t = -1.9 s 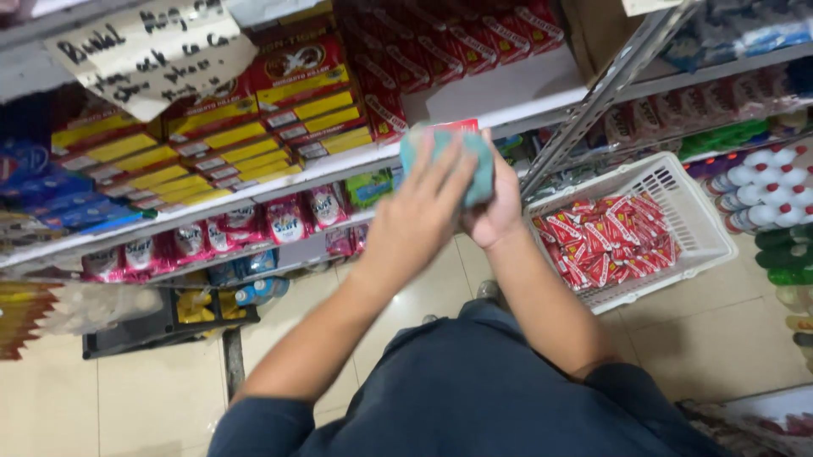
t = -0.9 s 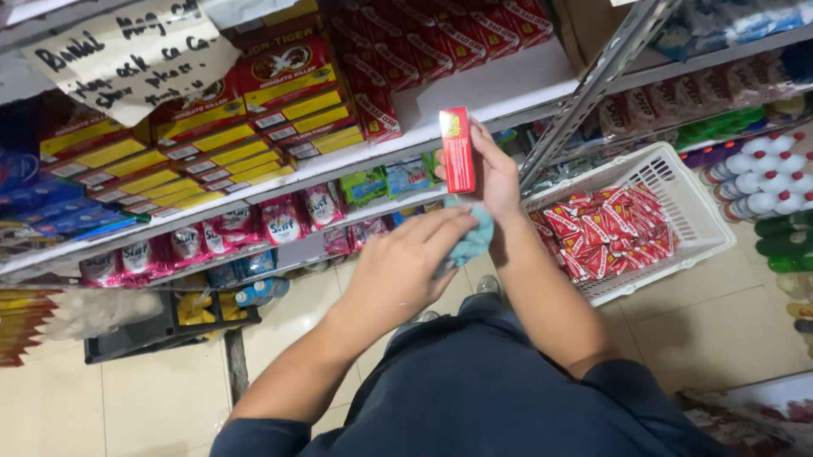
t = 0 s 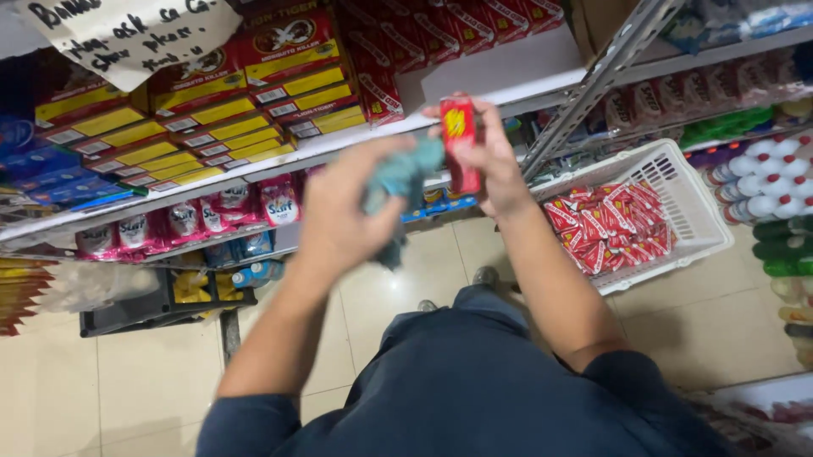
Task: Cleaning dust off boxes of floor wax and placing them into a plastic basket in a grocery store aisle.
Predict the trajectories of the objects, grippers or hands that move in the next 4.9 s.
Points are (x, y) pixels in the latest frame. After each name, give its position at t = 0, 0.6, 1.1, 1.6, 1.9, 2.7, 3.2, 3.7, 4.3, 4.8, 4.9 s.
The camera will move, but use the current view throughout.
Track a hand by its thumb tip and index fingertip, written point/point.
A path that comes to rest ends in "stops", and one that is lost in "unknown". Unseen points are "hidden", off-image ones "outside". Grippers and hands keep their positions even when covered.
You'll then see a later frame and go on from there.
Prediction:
teal cleaning cloth: (400, 188) (466, 195) (470, 156) (413, 212) (463, 160) (463, 259) (446, 155) (553, 166) (504, 208) (469, 125) (454, 112)
red floor wax box: (460, 145) (464, 127) (465, 114) (469, 147) (471, 142) (476, 129) (511, 139) (543, 121) (535, 115) (490, 77) (475, 69)
left hand: (397, 196)/(408, 145) (451, 204)/(480, 171) (449, 181)/(467, 136) (414, 217)/(422, 173) (436, 173)/(466, 139) (463, 264)/(471, 236) (438, 159)/(455, 107) (540, 190)/(582, 156) (516, 220)/(518, 177) (492, 116)/(479, 84) (477, 102)/(463, 76)
right hand: (455, 143)/(455, 96) (462, 171)/(470, 81) (461, 187)/(463, 99) (489, 114)/(445, 124) (479, 115)/(437, 152) (512, 88)/(461, 117) (520, 125)/(500, 117) (573, 93)/(527, 97) (563, 91)/(528, 95) (512, 61)/(485, 62) (496, 64)/(476, 62)

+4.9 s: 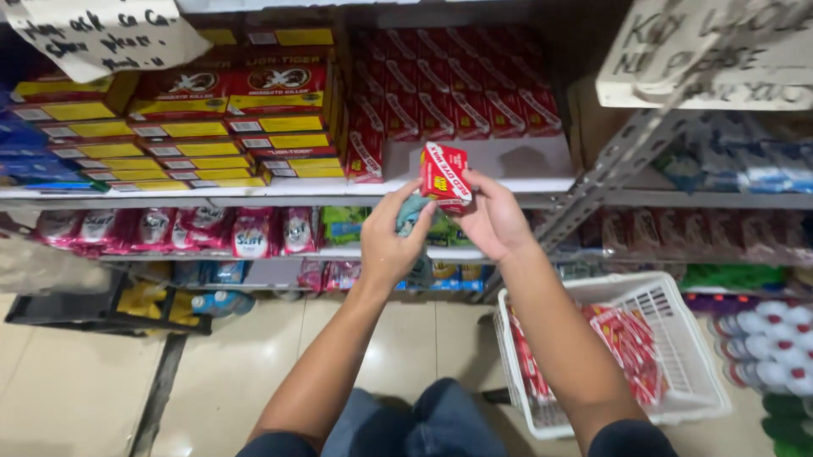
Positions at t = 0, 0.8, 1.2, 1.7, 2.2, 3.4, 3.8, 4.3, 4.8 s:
teal cleaning cloth: (410, 213) (394, 204) (378, 223) (461, 327) (524, 384) (521, 394) (532, 403) (532, 395) (542, 367)
red floor wax box: (446, 174) (412, 165) (406, 158) (466, 136) stops
red floor wax box: hidden hidden hidden hidden hidden hidden hidden (585, 361) (667, 313)
left hand: (435, 208)/(425, 181) (406, 193)/(395, 175) (393, 212)/(381, 195) (483, 299)/(461, 272) (522, 353)/(532, 362) (527, 368)/(532, 385) (540, 374)/(544, 393) (552, 378)/(543, 393) (548, 341)/(546, 355)
right hand: (468, 173)/(452, 167) (429, 180)/(442, 169) (417, 181)/(432, 172) (491, 274)/(495, 271) (564, 383)/(579, 385) (539, 392)/(534, 397) (564, 371)/(600, 375) (611, 369)/(604, 365) (677, 333)/(680, 336)

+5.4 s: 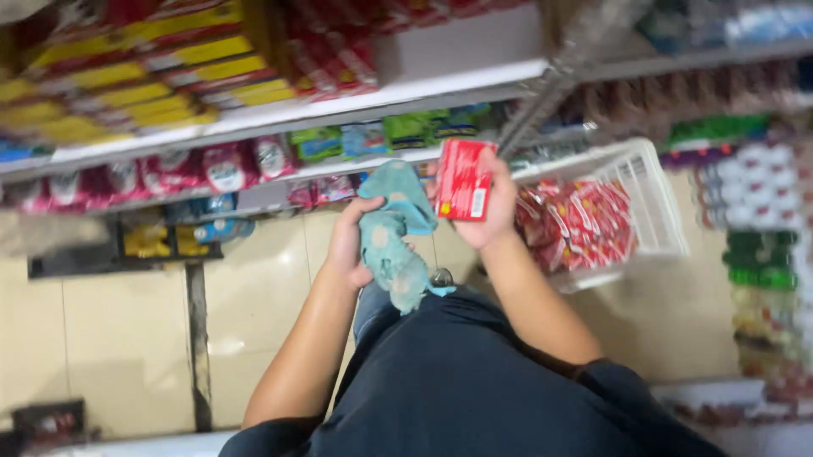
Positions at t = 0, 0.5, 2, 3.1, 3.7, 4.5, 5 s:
teal cleaning cloth: (396, 235) (376, 249) (479, 275) (461, 192) (472, 262) (480, 205) (470, 201)
red floor wax box: (464, 180) (436, 206) (457, 197) (460, 225) (451, 183) (460, 167) (450, 164)
left hand: (378, 198)/(397, 201) (328, 197)/(372, 197) (475, 291)/(484, 249) (453, 211)/(455, 168) (464, 296)/(472, 239) (470, 221)/(474, 177) (455, 215)/(461, 181)
right hand: (492, 148)/(450, 150) (461, 165)/(421, 175) (488, 168)/(430, 150) (491, 181)/(463, 172) (488, 145)/(415, 151) (486, 160)/(454, 149) (479, 152)/(444, 138)

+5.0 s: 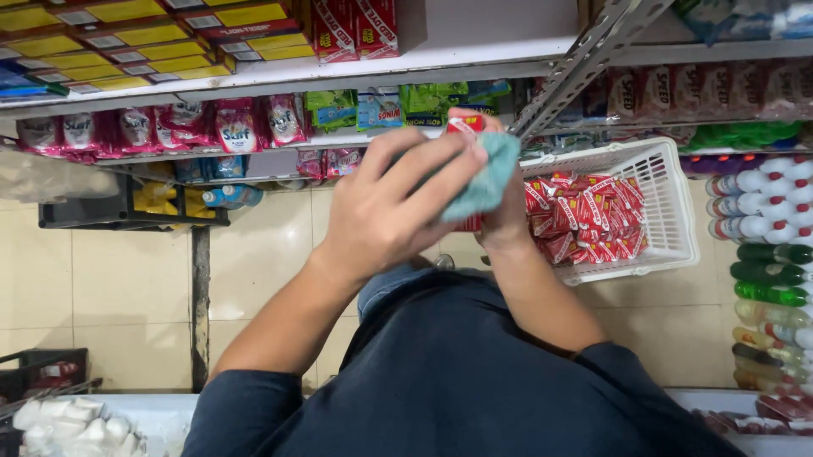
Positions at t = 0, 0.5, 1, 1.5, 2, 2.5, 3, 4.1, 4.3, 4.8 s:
teal cleaning cloth: (486, 175) (436, 192) (492, 204) (497, 188) (429, 191) (477, 214) (432, 204) (460, 219) (438, 181) (475, 220)
red floor wax box: (467, 142) (473, 181) (461, 156) (463, 149) (469, 164) (472, 151) (479, 140) (475, 138) (479, 144) (484, 134)
left hand: (470, 190)/(480, 151) (453, 209)/(447, 162) (483, 223)/(494, 184) (475, 221)/(495, 168) (452, 189)/(455, 153) (470, 229)/(493, 191) (450, 210)/(460, 171) (458, 231)/(470, 196) (447, 192)/(451, 152) (452, 236)/(481, 204)
right hand: (498, 131)/(464, 114) (481, 143)/(468, 141) (505, 113)/(458, 131) (498, 116)/(462, 134) (457, 210)/(446, 128) (458, 183)/(472, 120) (452, 159)/(485, 108) (514, 89)/(458, 91) (515, 94)/(457, 113) (517, 71)/(464, 107)

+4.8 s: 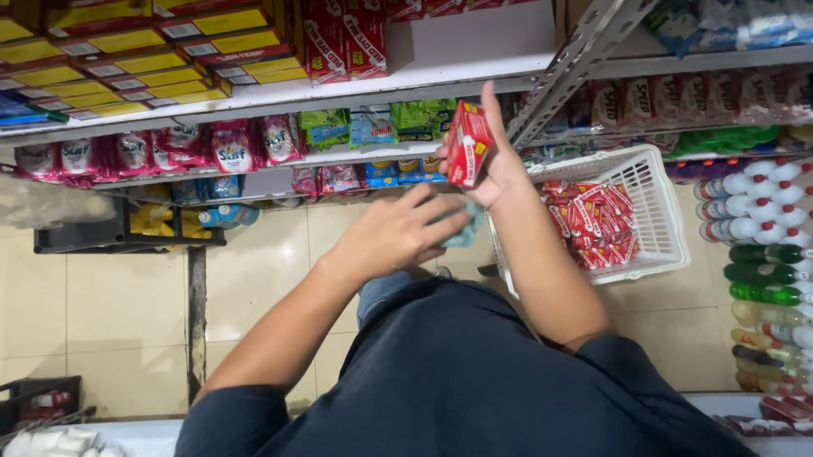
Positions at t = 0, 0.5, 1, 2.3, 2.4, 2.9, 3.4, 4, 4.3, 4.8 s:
teal cleaning cloth: (462, 226) (458, 186) (418, 212) (403, 123) (406, 116) (412, 120) (412, 127) (415, 142) (475, 177) (507, 246)
red floor wax box: (469, 145) (452, 142) (454, 135) (428, 39) (431, 37) (425, 45) (424, 35) (440, 15) stops
left hand: (441, 242)/(467, 210) (461, 201)/(464, 165) (424, 218)/(426, 185) (413, 118)/(408, 95) (415, 110)/(412, 87) (415, 105)/(415, 85) (418, 114)/(418, 93) (426, 127)/(426, 107) (500, 167)/(500, 154) (540, 245)/(534, 231)
right hand: (498, 85)/(450, 120) (482, 109)/(452, 119) (465, 126)/(473, 90) (464, 46)/(460, 26) (465, 45)/(460, 30) (441, 74)/(452, 35) (442, 68)/(450, 42) (437, 63)/(444, 36) (520, 158)/(523, 154) (561, 277)/(566, 273)

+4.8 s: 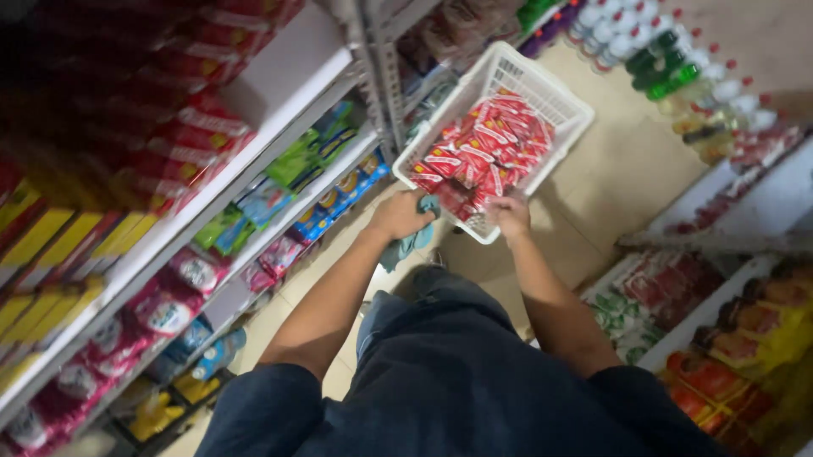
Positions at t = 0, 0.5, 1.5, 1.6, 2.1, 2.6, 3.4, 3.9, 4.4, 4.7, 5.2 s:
teal cleaning cloth: (412, 232) (415, 252) (394, 267) (395, 261) (365, 218) (275, 178) (334, 149) (193, 147) (274, 217) (204, 130) (244, 211)
red floor wax box: hidden hidden (511, 131) (509, 127) (418, 130) (261, 153) (273, 76) (285, 153) (259, 121) (297, 150) (260, 144)
left hand: (432, 215)/(425, 203) (436, 230)/(426, 225) (410, 245)/(400, 242) (409, 240)/(402, 237) (341, 193)/(353, 192) (288, 202)/(262, 164) (338, 166)/(329, 134) (215, 170)/(172, 128) (285, 223)/(270, 196) (241, 162)/(182, 112) (235, 194)/(213, 161)
right hand: (489, 206)/(491, 199) (518, 165)/(524, 165) (494, 138)/(511, 137) (496, 137)/(509, 130) (446, 92)/(409, 106) (307, 134)/(278, 136) (286, 2)/(240, 55) (298, 92)/(255, 113) (247, 82)/(246, 113) (279, 104)/(258, 120) (277, 151)/(249, 124)

